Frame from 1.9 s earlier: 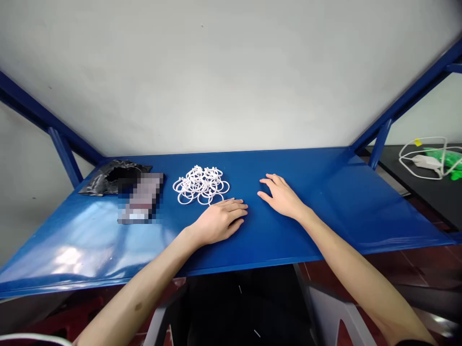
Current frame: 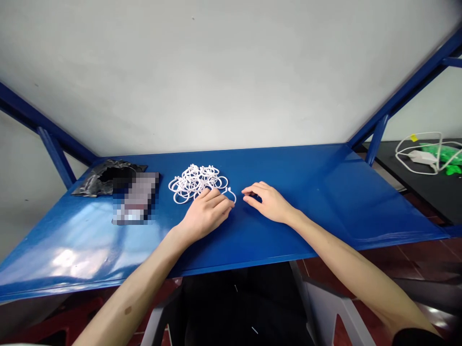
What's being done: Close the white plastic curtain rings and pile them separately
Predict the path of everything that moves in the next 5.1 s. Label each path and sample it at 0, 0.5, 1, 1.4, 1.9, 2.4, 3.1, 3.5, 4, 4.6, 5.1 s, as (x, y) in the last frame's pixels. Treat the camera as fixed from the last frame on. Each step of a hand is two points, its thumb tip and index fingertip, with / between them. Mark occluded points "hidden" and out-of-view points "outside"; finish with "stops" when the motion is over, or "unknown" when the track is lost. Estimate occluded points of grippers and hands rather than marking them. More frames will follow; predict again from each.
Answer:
white plastic curtain ring: (229, 197) (239, 197) (239, 201) (238, 201) (237, 202) (238, 204) (259, 187) (276, 179) stops
left hand: (229, 205)/(231, 208) (231, 203)/(231, 191) (233, 204)/(235, 201) (235, 202)/(235, 201) (235, 203)/(235, 203) (235, 206)/(236, 205) (218, 189)/(219, 184) (221, 192)/(223, 190) (239, 216)/(244, 210) (232, 201)/(234, 201) (234, 204)/(236, 201)
right hand: (244, 198)/(241, 195) (241, 201)/(240, 206) (241, 203)/(240, 199) (240, 204)/(240, 201) (239, 202)/(238, 204) (239, 205)/(239, 208) (256, 182)/(254, 182) (275, 169)/(275, 167) (243, 197)/(241, 197) (241, 201)/(238, 201) (240, 202)/(238, 203)

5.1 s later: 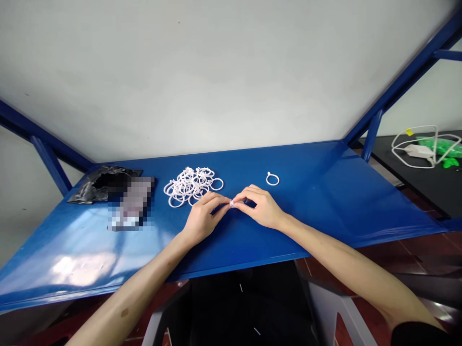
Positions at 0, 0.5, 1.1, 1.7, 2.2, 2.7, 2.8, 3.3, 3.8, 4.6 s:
white plastic curtain ring: (232, 203) (232, 206) (250, 188) (268, 178) stops
white plastic curtain ring: (217, 185) (217, 185) (217, 185) (234, 197) (234, 200) (233, 201) (231, 202) (232, 202) (232, 204) (255, 183)
left hand: (229, 205)/(231, 203) (230, 208)/(233, 207) (221, 196)/(225, 187) (222, 204)/(232, 204) (227, 201)/(229, 200) (228, 204)/(231, 202) (229, 206)/(233, 202) (229, 201)/(230, 201) (229, 205)/(231, 205) (214, 182)/(214, 178)
right hand: (234, 204)/(233, 204) (234, 207)/(235, 211) (247, 181)/(247, 185) (242, 192)/(239, 186) (233, 206)/(235, 206) (234, 204)/(232, 201) (235, 204)/(232, 204) (233, 203)/(233, 203) (233, 205)/(233, 207) (253, 175)/(252, 179)

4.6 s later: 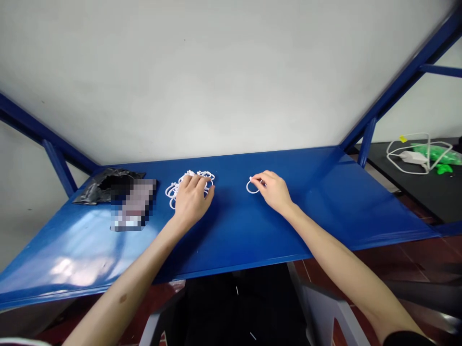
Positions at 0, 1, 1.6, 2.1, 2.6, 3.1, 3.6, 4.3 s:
white plastic curtain ring: hidden (234, 199) (234, 200) (235, 202) (234, 204) (248, 190) (259, 182) (261, 181)
white plastic curtain ring: hidden hidden hidden hidden hidden hidden (218, 184) (235, 202)
left hand: (214, 185)/(214, 181) (238, 209)/(236, 200) (235, 201)/(235, 198) (233, 198)/(233, 197) (232, 207)/(235, 204) (210, 184)/(208, 178) (220, 192)/(220, 192) (230, 201)/(230, 200)
right hand: (251, 179)/(251, 182) (234, 200)/(238, 204) (238, 196)/(238, 197) (236, 199)/(234, 198) (236, 205)/(236, 207) (247, 183)/(245, 186) (248, 183)/(247, 182) (237, 201)/(235, 197)

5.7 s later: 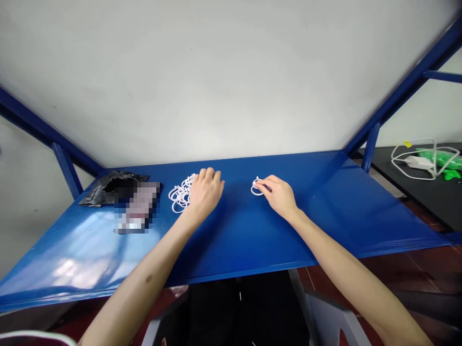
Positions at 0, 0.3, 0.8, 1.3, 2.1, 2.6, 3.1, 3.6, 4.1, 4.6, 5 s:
white plastic curtain ring: hidden (216, 173) (241, 201) (240, 205) (239, 208) (263, 192) hidden hidden hidden (256, 199) hidden
white plastic curtain ring: hidden hidden hidden hidden hidden (207, 187) (242, 198) (244, 208) (242, 207) (240, 209) (244, 203)
left hand: (223, 181)/(221, 180) (218, 179)/(218, 181) (241, 204)/(243, 209) (237, 203)/(237, 205) (237, 206)/(240, 206) (211, 193)/(213, 192) (237, 202)/(238, 204) (241, 202)/(238, 203) (240, 202)/(239, 203) (237, 209)/(239, 209) (235, 201)/(238, 200)
right hand: (256, 185)/(255, 186) (262, 179)/(260, 176) (244, 196)/(242, 196) (241, 202)/(239, 206) (240, 204)/(239, 208) (259, 183)/(259, 176) (245, 196)/(238, 191) (242, 202)/(243, 204) (241, 202)/(238, 200) (240, 207)/(241, 210) (243, 198)/(242, 200)

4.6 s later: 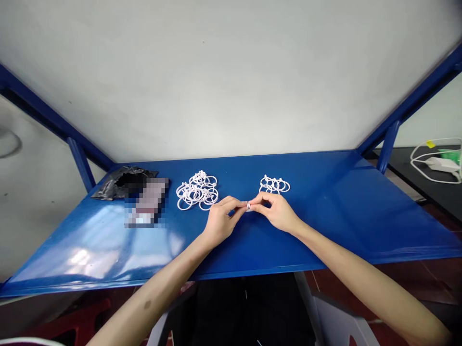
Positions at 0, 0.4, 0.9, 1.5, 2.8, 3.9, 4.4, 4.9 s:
white plastic curtain ring: (249, 207) (253, 201) (268, 185) hidden hidden hidden hidden hidden
white plastic curtain ring: hidden hidden hidden (243, 202) (252, 204) (246, 208) (267, 186) hidden
left hand: (247, 207)/(248, 207) (244, 198)/(247, 198) (214, 188)/(215, 187) (241, 199)/(246, 193) (245, 203)/(248, 201) (244, 207)/(248, 209) (222, 191)/(222, 188) (222, 189)/(221, 188)
right hand: (249, 205)/(250, 208) (252, 196)/(251, 198) (268, 179)/(267, 178) (243, 204)/(245, 208) (252, 195)/(248, 197) (248, 208)/(247, 211) (264, 182)/(262, 184) (261, 188)/(258, 190)

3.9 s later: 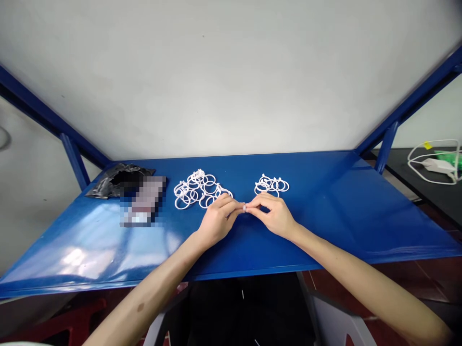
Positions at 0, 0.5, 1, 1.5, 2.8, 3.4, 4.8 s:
white plastic curtain ring: (245, 208) (266, 186) hidden hidden hidden hidden hidden
white plastic curtain ring: (226, 195) (226, 195) (226, 195) (246, 203) (247, 203) (248, 208) hidden
left hand: (243, 207)/(247, 209) (221, 190)/(221, 187) (221, 188)/(220, 187) (243, 200)/(241, 199) (243, 199)/(243, 198) (245, 206)/(246, 208) (246, 204)/(244, 198)
right hand: (247, 208)/(246, 211) (263, 182)/(262, 184) (260, 188)/(257, 190) (249, 200)/(245, 200) (249, 199)/(248, 198) (249, 207)/(244, 209) (250, 199)/(249, 199)

